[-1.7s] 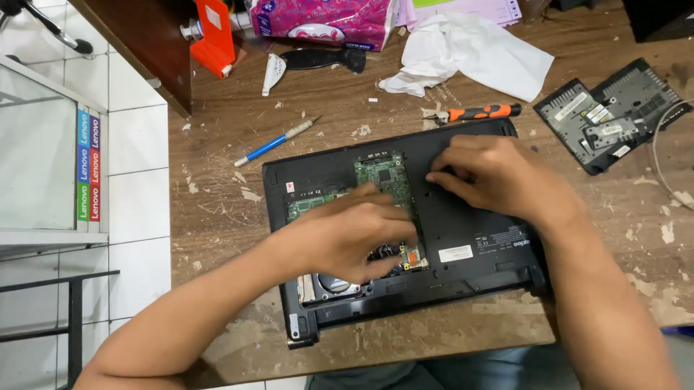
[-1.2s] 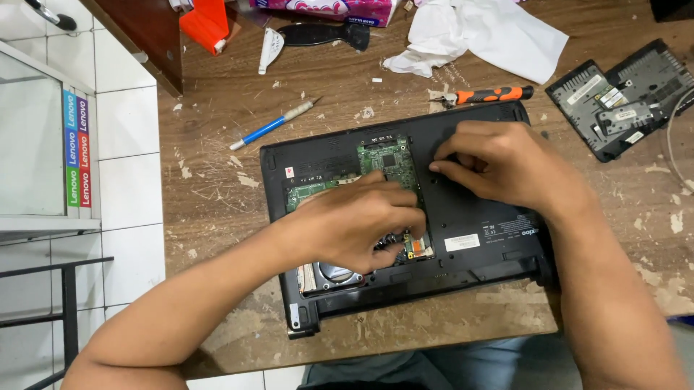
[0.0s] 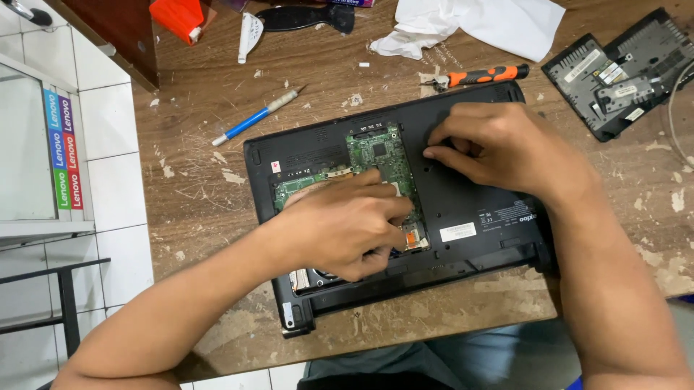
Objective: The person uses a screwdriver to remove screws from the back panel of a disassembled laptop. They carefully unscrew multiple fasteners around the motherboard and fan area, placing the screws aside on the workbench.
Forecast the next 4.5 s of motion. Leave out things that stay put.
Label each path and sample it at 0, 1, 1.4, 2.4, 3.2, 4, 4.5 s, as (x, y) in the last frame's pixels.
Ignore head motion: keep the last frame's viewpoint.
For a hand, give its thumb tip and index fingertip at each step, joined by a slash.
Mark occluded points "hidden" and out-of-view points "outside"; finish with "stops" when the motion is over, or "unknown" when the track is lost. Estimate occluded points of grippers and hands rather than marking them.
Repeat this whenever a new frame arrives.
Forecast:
orange and black screwdriver: (475, 77) (475, 78) (477, 77) (503, 68) (437, 153) stops
left hand: (388, 248)/(380, 249) (389, 220)/(413, 219) (405, 254)/(424, 237) (386, 165)/(393, 160) (390, 173)/(392, 134) (387, 159)/(379, 151) (383, 160)/(378, 137)
right hand: (431, 155)/(433, 150) (490, 75)/(498, 68) (500, 72)/(496, 67) (508, 75)/(516, 78) (455, 142)/(430, 144) (436, 173)/(444, 142) (446, 169)/(458, 142)

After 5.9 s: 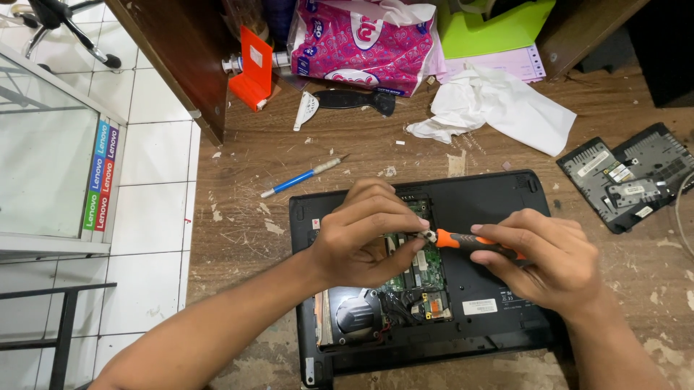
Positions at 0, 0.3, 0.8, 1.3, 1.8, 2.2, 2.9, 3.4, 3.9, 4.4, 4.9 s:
orange and black screwdriver: (466, 241) (466, 241) (467, 239) (468, 235) (471, 230) (482, 220) (484, 214) (488, 221) (482, 216) (541, 227) (568, 364)
left hand: (424, 240)/(425, 229) (426, 239)/(423, 232) (420, 229)/(423, 227) (418, 226)/(420, 220) (402, 204)/(402, 197) (410, 210)/(410, 199) (412, 209)/(412, 197) (418, 210)/(421, 207) (417, 210)/(420, 194) (426, 232)/(428, 190) (403, 205)/(403, 180)
right hand: (472, 252)/(478, 228) (472, 253)/(477, 229) (471, 250)/(480, 228) (471, 249)/(480, 224) (473, 244)/(484, 220) (484, 230)/(499, 212) (488, 224)/(498, 201) (498, 214)/(501, 214) (487, 210)/(501, 204) (554, 210)/(607, 200) (588, 367)/(650, 357)

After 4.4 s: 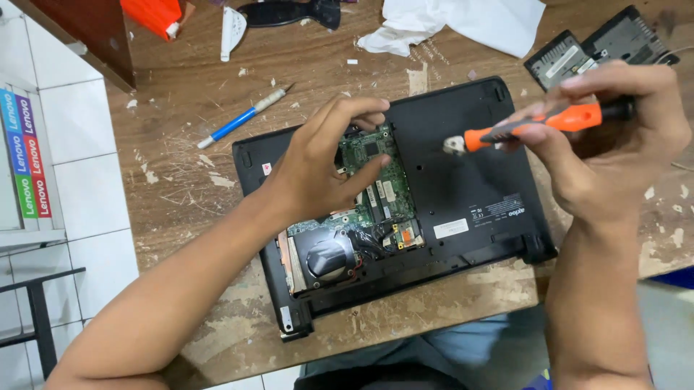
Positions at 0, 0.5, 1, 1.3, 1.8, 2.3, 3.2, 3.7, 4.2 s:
orange and black screwdriver: (510, 132) (537, 268) (482, 279) (473, 279) (464, 284) (458, 288) (546, 242) (496, 246) (492, 251)
left hand: (388, 158)/(384, 107) (359, 132)/(356, 102) (358, 131)/(353, 107) (360, 134)/(355, 106) (360, 138)/(356, 109) (361, 137)/(358, 112) (415, 246)/(417, 228) (421, 256)/(425, 239) (418, 256)/(416, 254)
right hand: (523, 110)/(581, 88) (555, 268)/(615, 248) (489, 285)/(515, 270) (479, 287)/(497, 270) (485, 306)/(469, 290) (489, 310)/(467, 293) (577, 246)/(616, 248) (517, 253)/(545, 246) (514, 256)/(539, 248)

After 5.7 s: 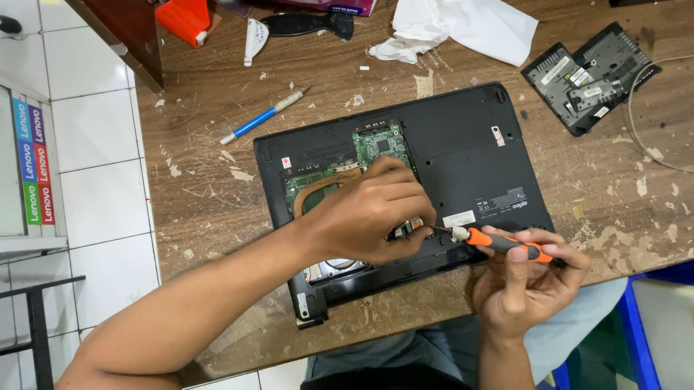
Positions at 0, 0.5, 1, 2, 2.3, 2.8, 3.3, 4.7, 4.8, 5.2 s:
orange and black screwdriver: (499, 244) (499, 241) (499, 239) (511, 264) (492, 259) (474, 265) (471, 257) stops
left hand: (429, 228)/(427, 226) (431, 226)/(429, 228) (431, 228)/(430, 228) (430, 252)/(442, 232) (429, 252)/(438, 237) (430, 251)/(435, 234) (428, 247)/(431, 232) stops
right hand: (519, 249)/(548, 251) (519, 242)/(549, 248) (520, 243)/(546, 248) (522, 270)/(566, 249) (504, 266)/(534, 246) (488, 285)/(484, 264) (481, 276)/(489, 261) (508, 273)/(501, 263) (468, 277)/(504, 264) (467, 272)/(487, 256)

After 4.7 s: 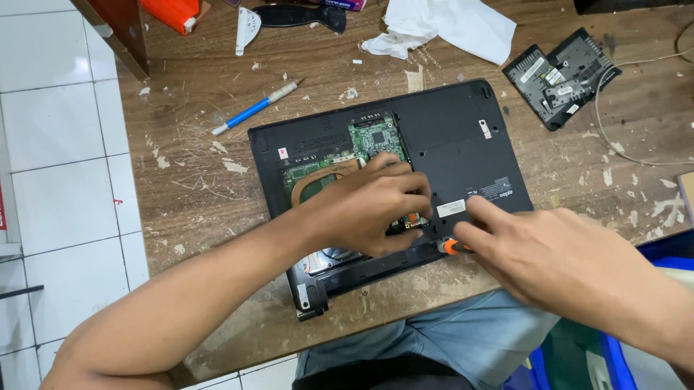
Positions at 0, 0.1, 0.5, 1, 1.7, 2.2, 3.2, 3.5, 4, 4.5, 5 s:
orange and black screwdriver: (460, 247) (460, 246) (458, 247) (461, 246) (457, 246) (456, 246) (457, 244) (483, 197) (448, 144) (446, 152) (447, 156)
left hand: (422, 236)/(421, 219) (421, 236)/(421, 221) (420, 235)/(422, 220) (419, 235)/(421, 221) (420, 235)/(423, 220) (418, 232)/(420, 220) (419, 231)/(420, 218) (421, 218)/(448, 184) (417, 152)/(419, 133) (421, 154)/(418, 143) (423, 155)/(423, 145)
right hand: (496, 257)/(489, 247) (460, 262)/(492, 249) (459, 257)/(476, 242) (477, 245)/(505, 262) (476, 240)/(467, 229) (466, 248)/(491, 259) (457, 252)/(495, 257) (477, 215)/(508, 209) (440, 156)/(438, 147) (437, 169)/(447, 150) (437, 170)/(450, 146)

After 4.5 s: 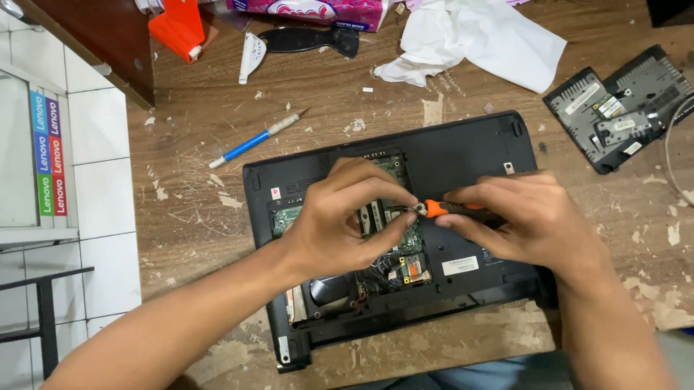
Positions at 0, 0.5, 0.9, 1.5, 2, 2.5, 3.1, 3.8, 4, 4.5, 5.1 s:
orange and black screwdriver: (453, 208) (452, 214) (452, 214) (450, 214) (448, 218) (448, 220) (454, 226) (463, 207) (466, 202) (469, 195) (466, 194)
left hand: (417, 215)/(413, 205) (417, 220)/(415, 212) (418, 218)/(414, 209) (413, 213)/(410, 208) (409, 215)/(405, 215) (411, 217)/(405, 215) (409, 219)/(406, 219) (390, 193)/(399, 181) (390, 191)/(396, 181) (392, 187)/(395, 174) (394, 189)/(397, 175)
right hand: (441, 227)/(455, 205) (439, 229)/(456, 203) (438, 230)/(454, 204) (436, 233)/(447, 207) (435, 233)/(447, 207) (436, 235)/(448, 208) (438, 243)/(443, 214) (442, 223)/(458, 197) (445, 215)/(460, 191) (447, 211)/(465, 186) (444, 210)/(463, 187)

